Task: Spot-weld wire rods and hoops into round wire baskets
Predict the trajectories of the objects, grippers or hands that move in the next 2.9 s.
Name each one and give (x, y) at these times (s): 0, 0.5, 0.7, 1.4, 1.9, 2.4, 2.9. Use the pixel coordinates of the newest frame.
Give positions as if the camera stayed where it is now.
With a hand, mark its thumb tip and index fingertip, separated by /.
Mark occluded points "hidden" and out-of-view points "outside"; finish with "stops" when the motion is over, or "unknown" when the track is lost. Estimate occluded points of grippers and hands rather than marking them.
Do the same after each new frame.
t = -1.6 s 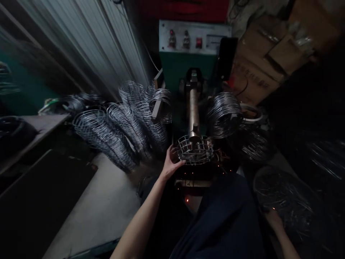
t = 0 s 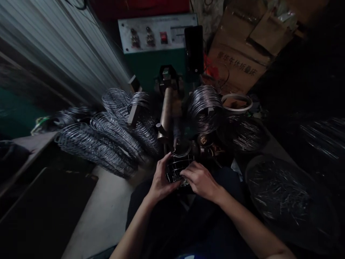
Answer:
oval wire basket: (181, 169) (178, 167) (172, 165) (171, 161) (169, 157) (170, 153) (175, 151)
left hand: (182, 180)/(170, 154) (180, 178)/(164, 153) (176, 177)/(158, 153) (175, 170)/(158, 147) (174, 163)/(158, 140) (174, 156)/(158, 133) (156, 141)/(161, 144)
right hand: (185, 177)/(180, 176) (187, 176)/(177, 171) (181, 174)/(172, 171) (179, 167)/(171, 164) (175, 158)/(174, 156) (177, 151)/(175, 149) (185, 135)/(185, 135)

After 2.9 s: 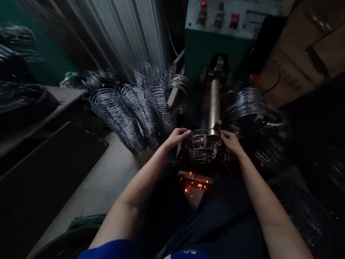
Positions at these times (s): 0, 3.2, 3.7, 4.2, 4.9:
oval wire basket: hidden (196, 207) (196, 207) (196, 207) (199, 219)
left hand: (191, 131)/(191, 136) (155, 126)/(152, 116) (179, 95)/(180, 90) (174, 95)/(175, 95) (179, 234)/(183, 193)

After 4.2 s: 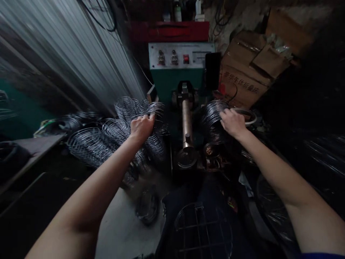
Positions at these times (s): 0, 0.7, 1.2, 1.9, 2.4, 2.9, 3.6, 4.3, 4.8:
oval wire basket: (202, 230) (203, 241) (204, 226) (204, 227) (204, 225) (206, 257) (206, 230) (200, 237) (200, 237)
oval wire hoop: hidden hidden (226, 201) (204, 229) (205, 226) outside (206, 229) (201, 235) (201, 235)
left hand: (150, 121)/(152, 121) outside/(178, 215) (187, 258)/(185, 208) (179, 224)/(180, 209) (180, 228)/(180, 210) outside/(161, 227) (182, 226)/(185, 210) outside outside
right hand: (222, 119)/(222, 119) (237, 125)/(228, 123) (256, 190)/(250, 181) (230, 222)/(222, 207) (230, 227)/(225, 208) (229, 232)/(222, 201) (229, 224)/(224, 210) (219, 223)/(218, 205) unknown

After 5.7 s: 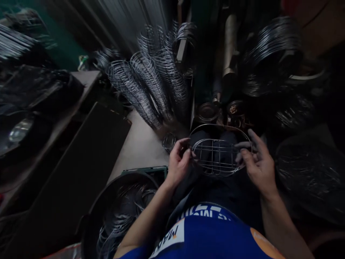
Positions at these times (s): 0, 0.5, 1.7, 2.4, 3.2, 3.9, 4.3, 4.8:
oval wire basket: (217, 157) (217, 156) (217, 163) (236, 162) (233, 138) (222, 128) (218, 132) (223, 134)
oval wire hoop: (220, 149) (217, 156) (216, 163) hidden hidden hidden hidden hidden
bunch of short wire rods: hidden hidden hidden hidden hidden (245, 136) (253, 148) (254, 150)
left hand: (191, 148)/(189, 139) (195, 150)/(197, 142) (200, 151)/(203, 137) (226, 157)/(238, 137) (223, 142)/(227, 119) (212, 136)/(213, 122) (210, 139)/(210, 126) (214, 141)/(215, 128)
right hand: (242, 150)/(248, 130) (239, 146)/(233, 142) (242, 168)/(240, 156) unknown

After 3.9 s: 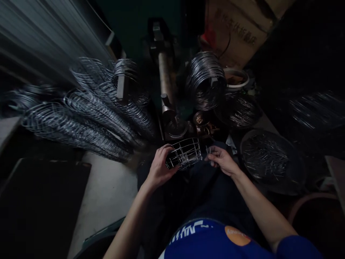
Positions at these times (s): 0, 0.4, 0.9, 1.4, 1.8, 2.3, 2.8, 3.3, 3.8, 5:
oval wire basket: (184, 154) (184, 157) (188, 158) (181, 151) (177, 149) (179, 147) (173, 143) (170, 139) (171, 134) (173, 141)
bunch of short wire rods: (208, 153) (220, 159) (221, 161) (203, 154) (200, 152) (187, 146) hidden hidden hidden (179, 147)
left hand: (178, 163)/(175, 151) (179, 167)/(175, 154) (182, 167)/(179, 154) (175, 160)/(170, 147) (171, 158)/(168, 145) (174, 157)/(170, 142) (171, 153)/(163, 138) (167, 147)/(159, 131) (166, 142)/(158, 127) (164, 150)/(154, 133)
right hand: (208, 154)/(209, 152) (221, 158)/(219, 157) (220, 158)/(222, 160) (200, 156)/(202, 153) (197, 156)/(198, 153) (191, 151)/(183, 150) (189, 147)/(176, 147) (185, 142)/(174, 141) (186, 136)/(173, 135) (186, 147)/(181, 146)

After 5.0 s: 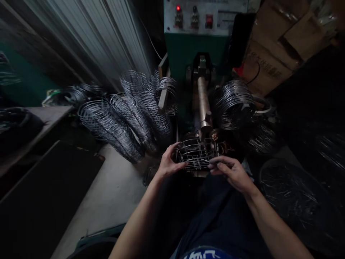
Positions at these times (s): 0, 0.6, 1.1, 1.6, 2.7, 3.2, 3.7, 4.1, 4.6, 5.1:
oval wire basket: (197, 154) (204, 154) (205, 153) (204, 152) (201, 140) (201, 144) (200, 159) (200, 156) (200, 152) (199, 147)
bunch of short wire rods: (208, 162) hidden hidden hidden hidden (224, 154) hidden hidden hidden hidden
left hand: (187, 162)/(180, 142) (197, 163)/(191, 143) (198, 161)/(193, 149) (197, 160)/(194, 148) (194, 146)/(191, 135) (192, 156)/(181, 142) (199, 167)/(191, 147) (199, 163)/(189, 144) (199, 157)/(189, 140) (199, 149)/(187, 131)
right hand: (216, 164)/(209, 161) (209, 161)/(199, 155) (209, 159)/(202, 156) (209, 158)/(201, 155) (214, 147)/(213, 147) (225, 161)/(227, 163) (207, 165)/(203, 164) (208, 163)/(200, 158) (206, 156)/(202, 153) (205, 147)/(208, 147)

